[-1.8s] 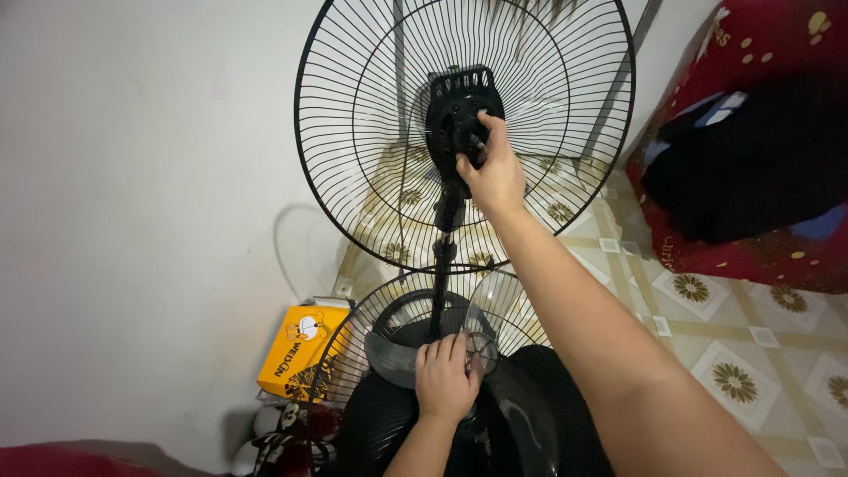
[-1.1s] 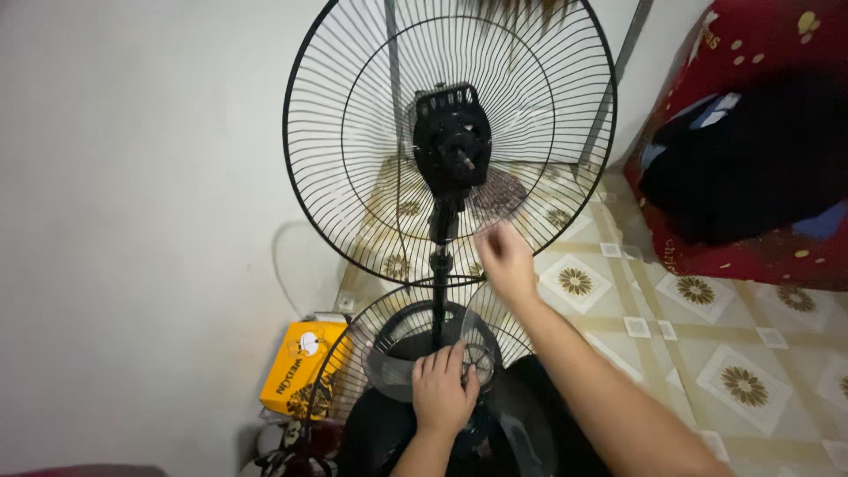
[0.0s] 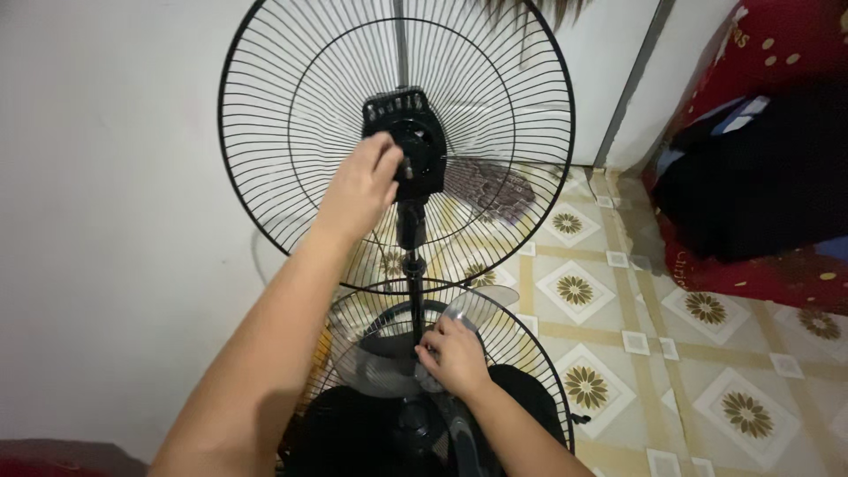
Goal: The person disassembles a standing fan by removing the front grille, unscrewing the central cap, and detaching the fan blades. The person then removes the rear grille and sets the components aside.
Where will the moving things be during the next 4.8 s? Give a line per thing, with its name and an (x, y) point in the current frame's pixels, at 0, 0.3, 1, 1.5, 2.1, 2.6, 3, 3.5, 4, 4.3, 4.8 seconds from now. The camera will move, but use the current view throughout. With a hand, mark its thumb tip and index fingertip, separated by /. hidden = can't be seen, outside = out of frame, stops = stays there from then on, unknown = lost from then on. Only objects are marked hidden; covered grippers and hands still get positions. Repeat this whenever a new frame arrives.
left hand: (397, 181)/(404, 152) (399, 172)/(425, 140) (405, 176)/(405, 135) (403, 178)/(393, 144) (402, 191)/(393, 163) (386, 184)/(414, 131) (393, 166)/(406, 134) (402, 177)/(392, 145) (409, 176)/(387, 151) (415, 181)/(387, 142) (391, 179)/(408, 136)

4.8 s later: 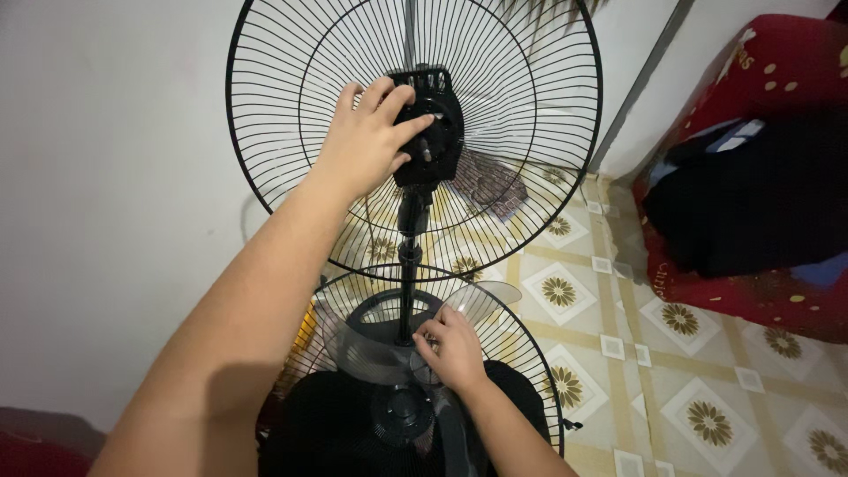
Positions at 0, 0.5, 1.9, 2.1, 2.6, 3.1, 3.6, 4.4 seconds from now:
left hand: (403, 161)/(427, 118) (400, 164)/(409, 126) (397, 149)/(426, 112) (398, 155)/(419, 113) (390, 172)/(404, 130) (396, 197)/(401, 148) (404, 208)/(415, 164) (422, 199)/(436, 165)

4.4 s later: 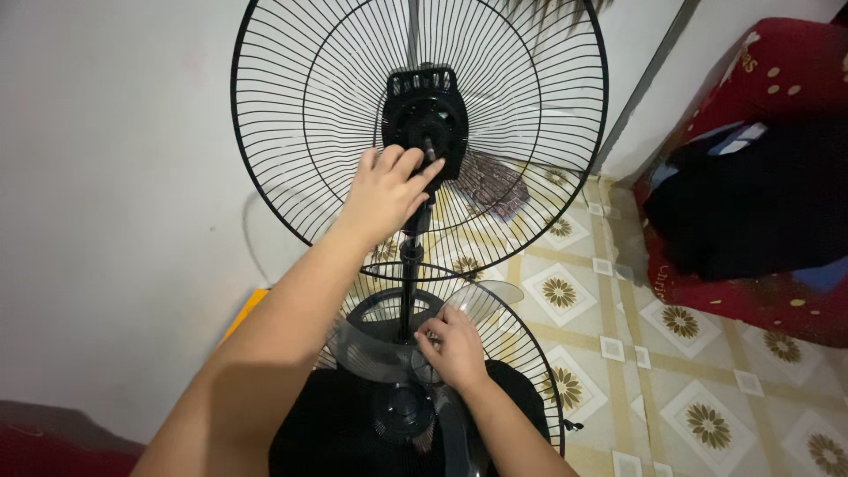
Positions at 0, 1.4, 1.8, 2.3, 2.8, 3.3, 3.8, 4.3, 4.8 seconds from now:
left hand: (423, 199)/(438, 165) (379, 173)/(402, 136) (385, 187)/(405, 151) (396, 191)/(425, 161) (417, 177)/(431, 159) (410, 149)/(448, 116) (408, 170)/(433, 117) (399, 190)/(415, 144) (406, 216)/(427, 174)

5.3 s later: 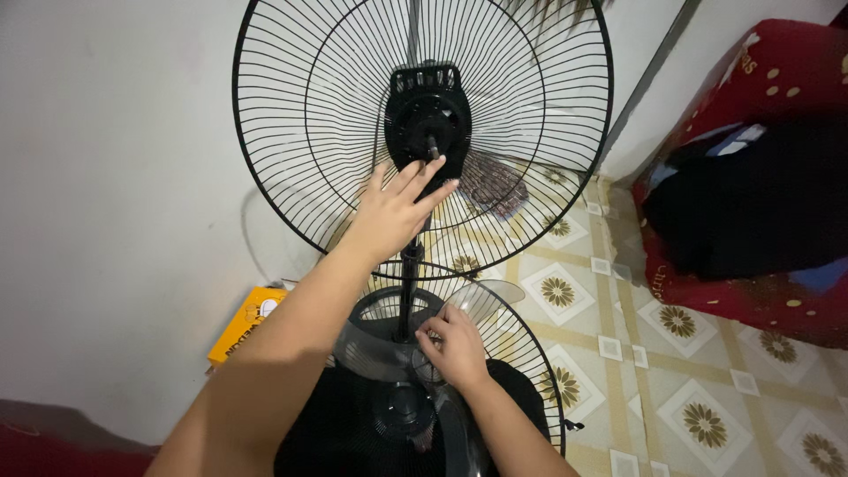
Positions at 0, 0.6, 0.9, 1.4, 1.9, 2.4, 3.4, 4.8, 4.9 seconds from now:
black plastic lock nut: (431, 135) (431, 135) (434, 134) (433, 134) (432, 134) (432, 136) (438, 136) (420, 233) (404, 281)
left hand: (427, 210)/(455, 181) (409, 199)/(418, 178) (400, 161)/(438, 108) (407, 158)/(431, 112) (419, 161)/(438, 108) (427, 169)/(428, 117) (432, 146)/(436, 116) (405, 229)/(408, 211) (395, 272)/(402, 259)

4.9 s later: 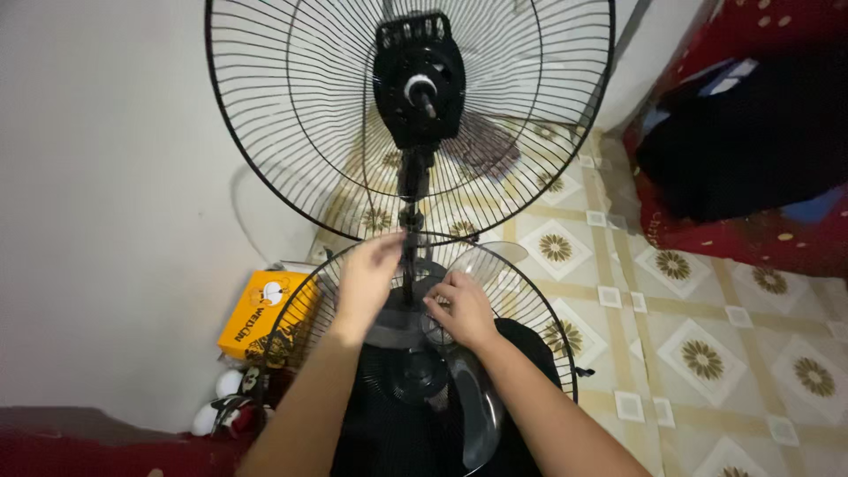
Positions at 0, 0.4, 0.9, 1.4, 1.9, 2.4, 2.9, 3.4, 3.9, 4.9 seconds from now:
black wire rear fan grille: (417, 80) (417, 80) (417, 80) (416, 83) (414, 84) (421, 92) (439, 140) (488, 293) (448, 354) (437, 356)
black plastic lock nut: (409, 257) (404, 322) (396, 319) (395, 325) (396, 326) (397, 321) (401, 316) (398, 321) (395, 327) (395, 327)
left hand: (398, 249)/(404, 234) (396, 310)/(397, 299) (416, 320)/(392, 298) (412, 324)/(390, 305) (412, 325)/(391, 306) (413, 322)/(393, 306) (416, 317)/(391, 299) (404, 296)/(387, 276) (280, 290)/(282, 278) (300, 301)/(303, 284)
right hand: (428, 303)/(434, 298) (431, 296)/(432, 291) (476, 246)/(468, 244) (479, 209)/(468, 199) (473, 211)/(472, 188) (478, 218)/(478, 195) (508, 262)/(505, 236) (623, 367)/(607, 341) (607, 386)/(587, 368) (589, 354)/(597, 359)

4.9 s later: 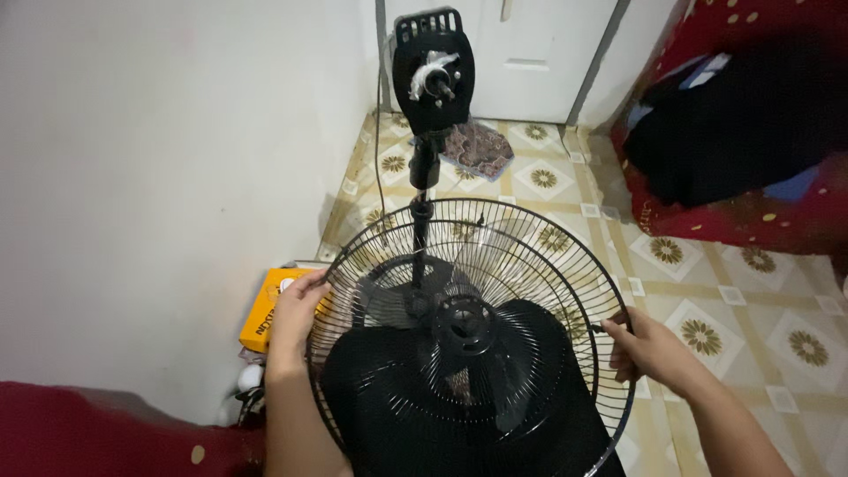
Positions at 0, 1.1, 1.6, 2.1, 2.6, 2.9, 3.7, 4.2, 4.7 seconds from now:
black wire rear fan grille: (465, 325) (463, 324) (463, 324) (467, 324) (467, 329) (468, 328) (472, 330) (485, 340) (478, 326)
left hand: (327, 288)/(328, 273) (219, 295)/(272, 246) (227, 289)/(277, 245) (304, 277)/(322, 255) (304, 284)/(323, 255) (304, 279)/(324, 251) (281, 279)/(309, 249) (321, 277)/(305, 265) (342, 287)/(329, 276)
right hand: (604, 320)/(611, 327) (644, 254)/(588, 228) (643, 254)/(589, 231) (593, 297)/(611, 270) (612, 301)/(604, 291) (620, 298)/(612, 290) (639, 298)/(627, 290) (644, 314)/(626, 310) (653, 303)/(628, 291)

